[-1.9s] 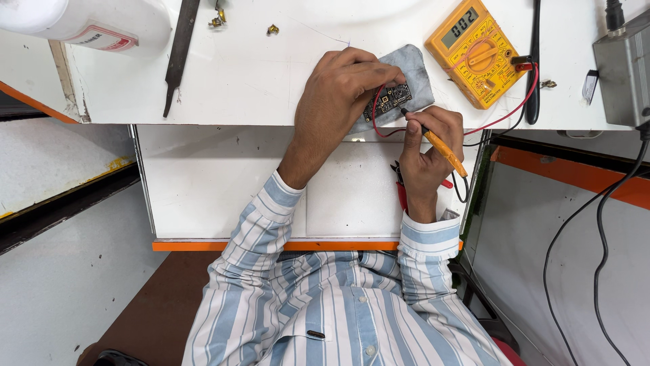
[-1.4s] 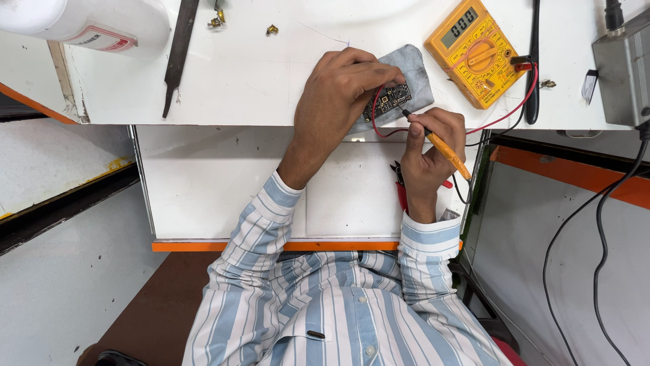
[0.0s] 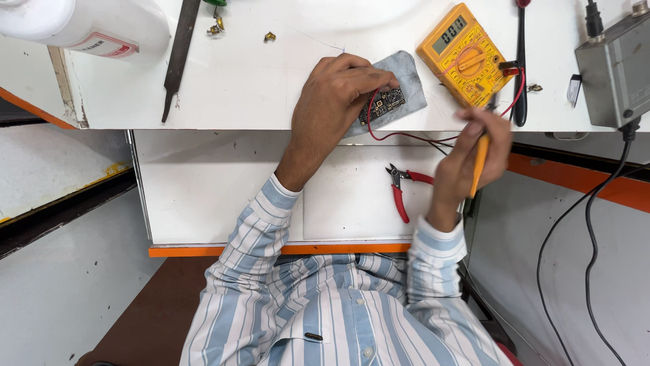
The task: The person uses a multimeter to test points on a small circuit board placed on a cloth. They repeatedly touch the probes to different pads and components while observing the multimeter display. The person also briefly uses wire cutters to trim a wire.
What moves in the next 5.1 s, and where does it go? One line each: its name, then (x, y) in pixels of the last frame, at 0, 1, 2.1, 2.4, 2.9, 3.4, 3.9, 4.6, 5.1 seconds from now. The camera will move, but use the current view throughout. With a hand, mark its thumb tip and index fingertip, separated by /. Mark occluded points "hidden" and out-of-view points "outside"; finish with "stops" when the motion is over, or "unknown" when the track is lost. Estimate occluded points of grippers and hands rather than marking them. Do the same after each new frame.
orange multimeter probe with black tip: (481, 150) (489, 73) (458, 132) (438, 134) (436, 137) (433, 139) (432, 138) (432, 137) (459, 144)
right hand: (477, 118)/(475, 110) (461, 56)/(478, 50) (442, 119)/(436, 107) (414, 115)/(411, 113) (410, 117)/(408, 117) (404, 117)/(405, 118) (405, 117)/(405, 118) (404, 116)/(404, 116) (439, 126)/(431, 121)

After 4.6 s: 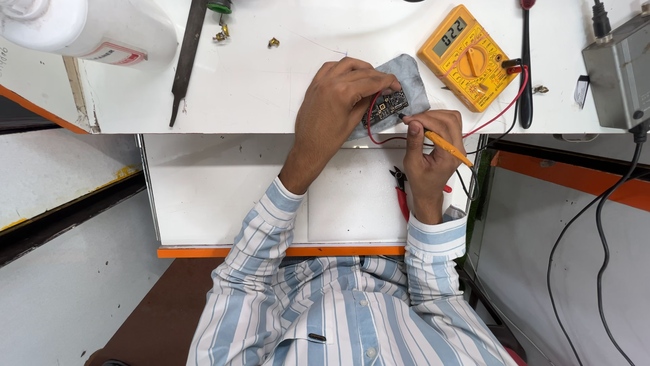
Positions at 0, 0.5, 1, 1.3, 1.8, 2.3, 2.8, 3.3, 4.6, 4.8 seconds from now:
orange multimeter probe with black tip: (437, 139) (464, 146) (490, 152) (510, 86) (498, 64) (496, 69) (466, 149) (455, 145) (439, 143) (434, 144)
left hand: (388, 100)/(393, 85) (379, 93)/(391, 85) (381, 93)/(392, 83) (380, 88)/(393, 81) (380, 90)/(391, 81) (380, 88)/(391, 80) (377, 88)/(389, 78) (382, 96)/(393, 83) stops
right hand: (409, 118)/(409, 119) (445, 128)/(437, 123) (490, 115)/(495, 109) (484, 67)/(505, 54) (473, 54)/(485, 46) (477, 44)/(491, 40) (459, 133)/(459, 111) (443, 129)/(439, 112) (417, 123)/(421, 120) (411, 123)/(416, 118)

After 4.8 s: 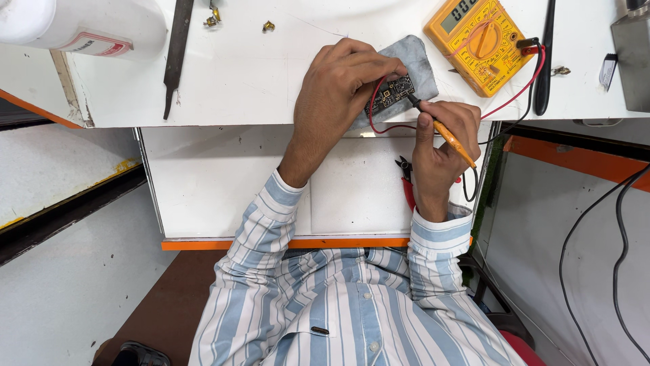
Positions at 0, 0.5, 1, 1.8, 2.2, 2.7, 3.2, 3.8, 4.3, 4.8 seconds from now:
red test lead wire: (375, 129) (376, 130) (375, 129) (375, 128) (376, 128) (365, 122) (362, 147) (359, 138) (358, 134) (370, 130)
left hand: (392, 83)/(398, 68) (394, 84)/(400, 69) (393, 84)/(399, 69) (392, 84)/(400, 69) (392, 83)/(399, 68) (364, 71)/(379, 57) (357, 110)/(364, 96) (354, 107)/(351, 87) (356, 101)/(358, 84) (325, 136)/(315, 148)
right hand: (419, 109)/(425, 104) (420, 112)/(422, 112) (418, 112)/(420, 112) (415, 113)/(419, 113) (417, 113)/(420, 112) (429, 113)/(430, 113) (413, 122)/(417, 121) (416, 120)/(420, 118) (420, 120)/(422, 118) (432, 120)/(429, 116)

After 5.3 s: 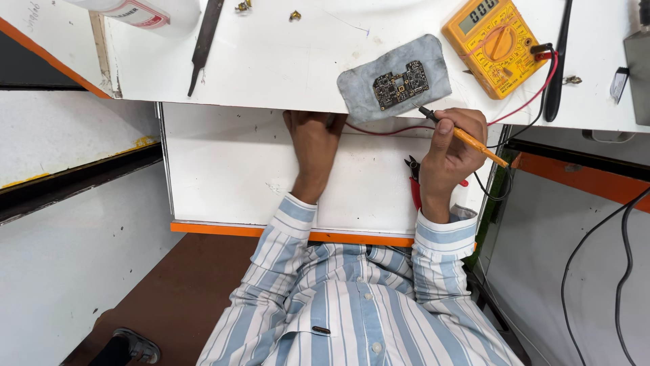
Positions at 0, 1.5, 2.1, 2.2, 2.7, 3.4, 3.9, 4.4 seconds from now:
orange multimeter probe with black tip: (463, 135) (403, 154) (463, 138) (463, 137) (450, 132) stops
red test lead wire: (376, 133) (375, 123) (383, 122) (377, 128) stops
left hand: (347, 108)/(337, 96) (364, 155)/(359, 133) (367, 118)/(367, 107) (378, 107)/(375, 94) (385, 103)/(383, 90) stops
right hand: (444, 119)/(441, 115) (373, 158)/(380, 143) (448, 132)/(448, 112) (448, 126)/(446, 107) (431, 122)/(437, 113) (424, 120)/(429, 115) stops

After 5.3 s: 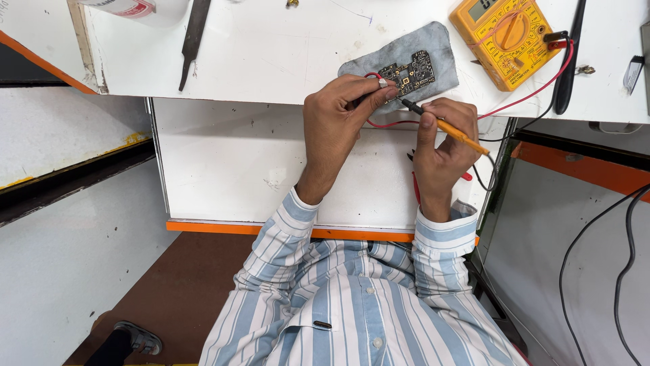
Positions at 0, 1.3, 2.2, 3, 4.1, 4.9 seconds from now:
orange multimeter probe with black tip: (445, 126) (419, 144) (460, 130) (455, 128) stops
red test lead wire: (381, 126) (378, 124) (393, 123) stops
left hand: (389, 96)/(388, 84) (383, 100)/(381, 89) (419, 86)/(413, 74) stops
right hand: (423, 111)/(429, 109) (400, 123)/(413, 123) (444, 115)/(450, 111) (437, 110)/(441, 107) stops

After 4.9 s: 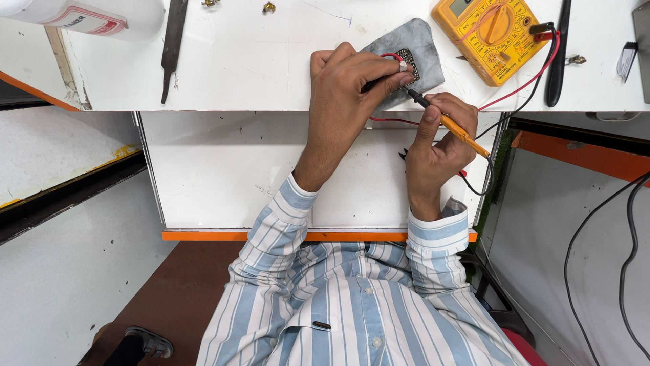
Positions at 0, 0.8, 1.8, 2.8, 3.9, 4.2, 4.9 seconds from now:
orange multimeter probe with black tip: (448, 122) (441, 128) (441, 129) (436, 132) (453, 140) (435, 132) (440, 124)
red test lead wire: (386, 119) (386, 120) (388, 120) (385, 120) (388, 118) (404, 84) (389, 120)
left hand: (408, 84)/(401, 71) (410, 83)/(401, 72) (410, 84)/(402, 73) (408, 85)/(402, 74) (408, 87)/(404, 73) (412, 115)/(414, 93) (407, 111)/(408, 98)
right hand: (430, 106)/(435, 103) (421, 109)/(428, 108) (422, 110)/(430, 109) (415, 112)/(425, 112) (440, 125)/(447, 115) (412, 118)/(425, 110) (407, 114)/(427, 116)

